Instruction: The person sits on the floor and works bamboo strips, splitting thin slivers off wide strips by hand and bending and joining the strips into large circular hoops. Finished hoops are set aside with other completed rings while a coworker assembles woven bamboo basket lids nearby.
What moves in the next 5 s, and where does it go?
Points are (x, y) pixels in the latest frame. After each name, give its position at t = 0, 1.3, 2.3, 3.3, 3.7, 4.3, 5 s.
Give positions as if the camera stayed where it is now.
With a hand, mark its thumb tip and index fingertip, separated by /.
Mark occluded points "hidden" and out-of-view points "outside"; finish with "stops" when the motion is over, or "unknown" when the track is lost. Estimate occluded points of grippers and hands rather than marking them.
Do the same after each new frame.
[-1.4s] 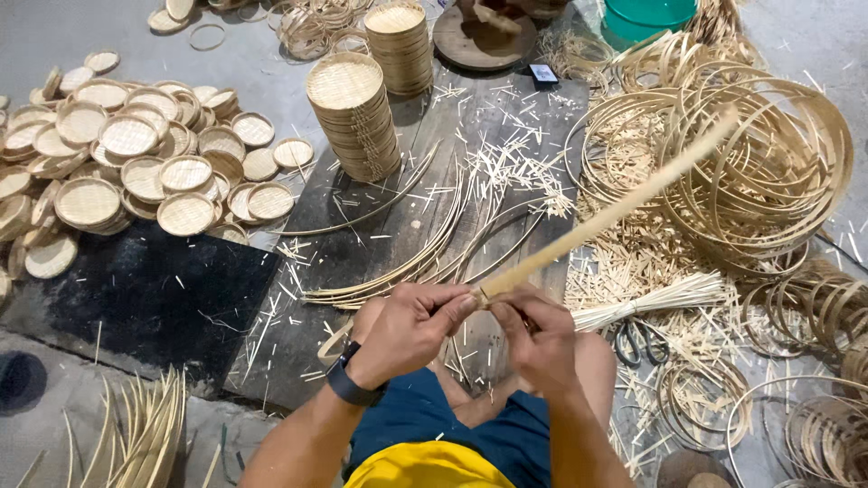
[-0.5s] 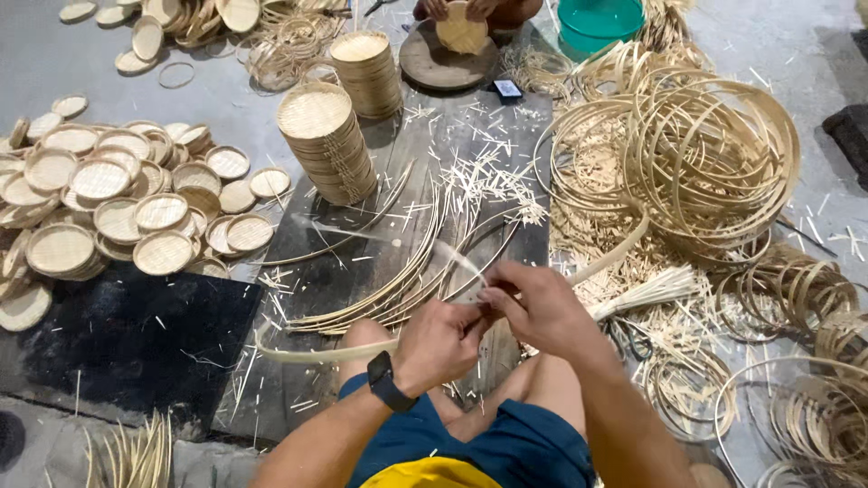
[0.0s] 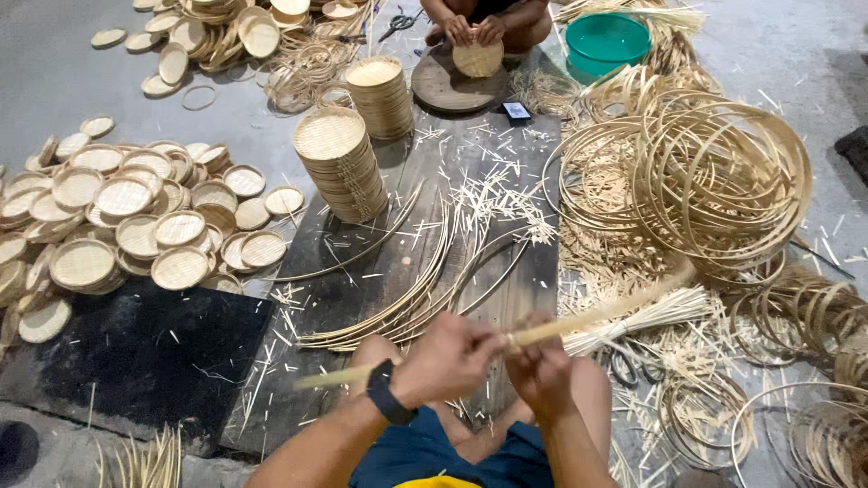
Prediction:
wide bamboo hoop strip: (522, 336) (544, 373) (480, 285) (494, 321) (543, 231) (444, 294) (459, 329)
thin bamboo binding sliver: (510, 340) (525, 288) (492, 347) (490, 334) (521, 243) (452, 251) (467, 331)
left hand: (497, 347)/(490, 356) (511, 378)/(520, 377) (466, 305)/(474, 310) (474, 336)/(498, 322) (515, 250)/(521, 243) (421, 267)/(437, 277) (469, 342)/(469, 339)
right hand: (543, 315)/(540, 319) (520, 294)/(519, 306) (508, 375)/(507, 372) (496, 356)/(493, 343) (565, 286)/(547, 274) (461, 293)/(466, 276) (469, 320)/(473, 318)

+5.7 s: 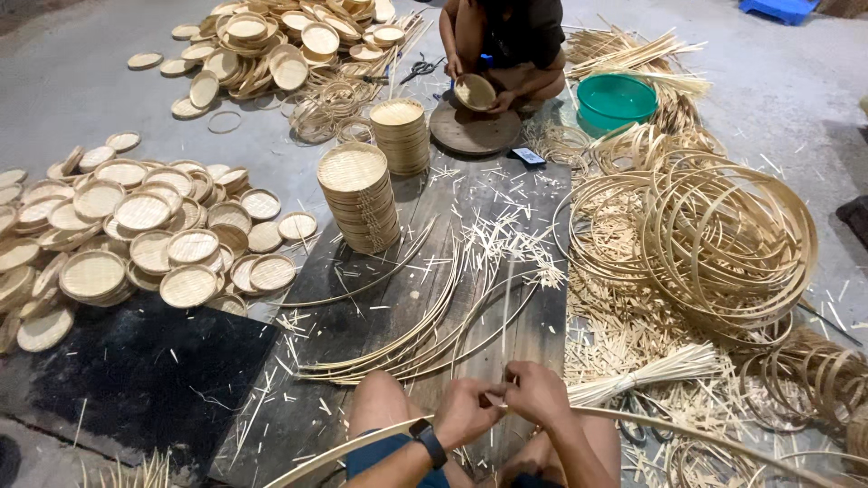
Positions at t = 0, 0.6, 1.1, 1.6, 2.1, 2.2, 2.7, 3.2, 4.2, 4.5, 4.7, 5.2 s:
wide bamboo hoop strip: (491, 401) (509, 383) (515, 358) (546, 369) (543, 374) (543, 375) (554, 380) (550, 396) (545, 366) (581, 336) (453, 364) (559, 329)
thin bamboo binding sliver: (506, 332) (515, 396) (509, 379) (502, 333) (489, 335) (519, 346) (501, 361) (530, 352) (557, 380) (558, 343) (559, 313) (674, 334)
left hand: (503, 405)/(507, 389) (499, 386)/(493, 396) (507, 362)/(509, 371) (535, 372)/(527, 381) (532, 372)/(517, 387) (533, 373)/(519, 390) (539, 379)/(538, 399) (549, 411)/(538, 420) (544, 386)/(529, 373) (577, 351)/(566, 341) (581, 385)/(558, 382) (561, 338)/(535, 339)
right hand: (499, 386)/(510, 382) (528, 396)/(536, 391) (508, 384)/(506, 372) (515, 378)/(524, 379) (540, 365)/(512, 365) (512, 418)/(512, 400) (530, 379)/(527, 374) (532, 370)/(527, 372) (581, 339)/(567, 339) (594, 292)/(583, 297) (628, 250)/(615, 278) (703, 338)/(658, 333)

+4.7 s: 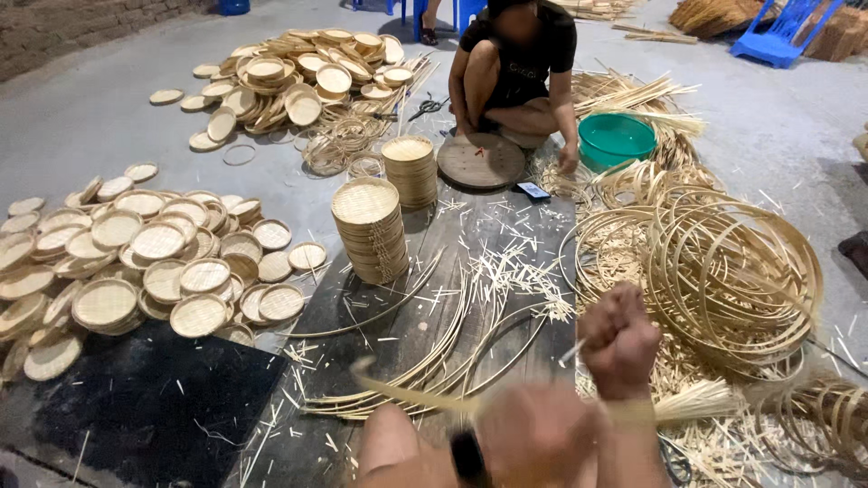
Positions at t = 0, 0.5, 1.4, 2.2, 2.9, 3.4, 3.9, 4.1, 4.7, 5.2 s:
wide bamboo hoop strip: (468, 405) (575, 371) (444, 428) (347, 454) (366, 455) (465, 483) outside outside (488, 486) (482, 487)
thin bamboo binding sliver: (572, 352) (689, 376) hidden hidden hidden hidden hidden hidden (522, 413) (511, 445)
left hand: (599, 430)/(576, 426) (578, 380)/(551, 381) (539, 455)/(541, 451) (537, 440)/(528, 418) (437, 408)/(422, 365) (180, 337)/(197, 321) (179, 301)/(171, 294) (205, 287)/(230, 283) (418, 354)/(427, 352) (515, 410)/(507, 426)
right hand: (640, 290)/(628, 318) (719, 381)/(673, 375) (562, 405)/(558, 416) (592, 391)/(590, 397) (770, 374)/(768, 376) (778, 376)/(779, 376) (794, 388)/(798, 388) (797, 393)/(803, 391) (595, 422)/(570, 393) (563, 447)/(520, 421)

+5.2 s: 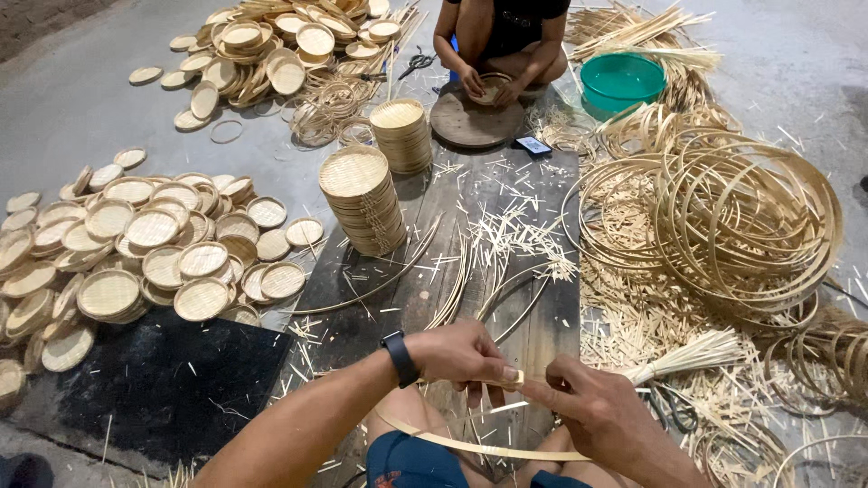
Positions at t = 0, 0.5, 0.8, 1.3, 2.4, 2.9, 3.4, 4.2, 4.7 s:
wide bamboo hoop strip: (481, 449) (479, 450) (480, 449) (509, 368) (516, 315) (553, 342) (550, 344) (539, 344) (538, 340)
thin bamboo binding sliver: (510, 407) (518, 414) (477, 451) (508, 459) hidden (507, 413) (507, 409) (507, 405) (541, 424)
left hand: (511, 374)/(505, 389) (522, 383)/(516, 398) (524, 405)/(516, 414) (512, 427)/(516, 433) (458, 338)/(475, 351) (489, 382)/(510, 387) (497, 398)/(511, 407) (489, 401)/(501, 408) (492, 402)/(503, 412)
right hand: (561, 406)/(518, 384) (563, 410)/(523, 391) (549, 413)/(536, 403) (555, 420)/(555, 389) (711, 304)/(678, 310) (530, 343)/(525, 334) (523, 360)/(521, 354) (575, 414)/(565, 413) (589, 458)/(594, 460)

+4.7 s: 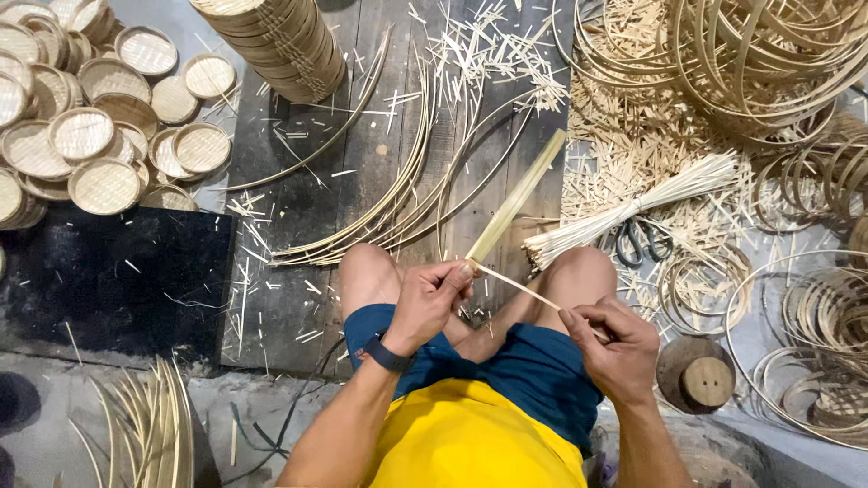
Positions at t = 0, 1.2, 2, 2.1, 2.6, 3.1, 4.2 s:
wide bamboo hoop strip: (517, 198) (528, 226) (542, 268) (503, 227) (510, 183) (526, 267) (515, 216)
thin bamboo binding sliver: (519, 287) (482, 271) (457, 226) (452, 266) (485, 275) (485, 248) (428, 255)
left hand: (466, 270)/(479, 276) (499, 280)/(503, 294) (481, 308)/(487, 307) (459, 282)/(468, 278) (467, 256)/(477, 259) (486, 294)/(495, 291) (479, 285)/(488, 291)
right hand: (567, 315)/(572, 316) (478, 248)/(476, 243) (465, 225)/(452, 241) (466, 278)/(462, 267) (505, 323)/(499, 320) (482, 236)/(474, 241) (483, 244)/(473, 251)

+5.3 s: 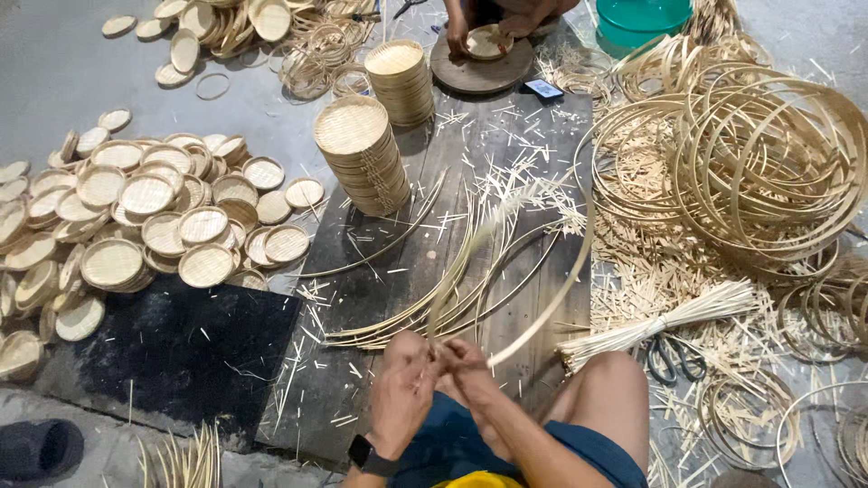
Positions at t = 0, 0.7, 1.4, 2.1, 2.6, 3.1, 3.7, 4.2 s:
wide bamboo hoop strip: (513, 271) (576, 369) (393, 354) (398, 369) (402, 371) (397, 353) (424, 328) (443, 265)
thin bamboo binding sliver: (441, 352) (477, 350) (512, 347) (535, 344) hidden hidden hidden hidden
left hand: (440, 363)/(435, 347) (509, 357)/(511, 356) (524, 327)/(529, 329) (539, 329)/(543, 338) (537, 329)/(524, 342) (541, 343)/(545, 353) (545, 367)/(550, 378) (536, 347)/(518, 370)
right hand: (423, 341)/(417, 339) (492, 335)/(500, 331) (515, 345)/(514, 336) (529, 346)/(535, 343) (522, 351)/(527, 348) (520, 370)/(531, 362) (540, 377)/(530, 367) (548, 362)/(545, 355)

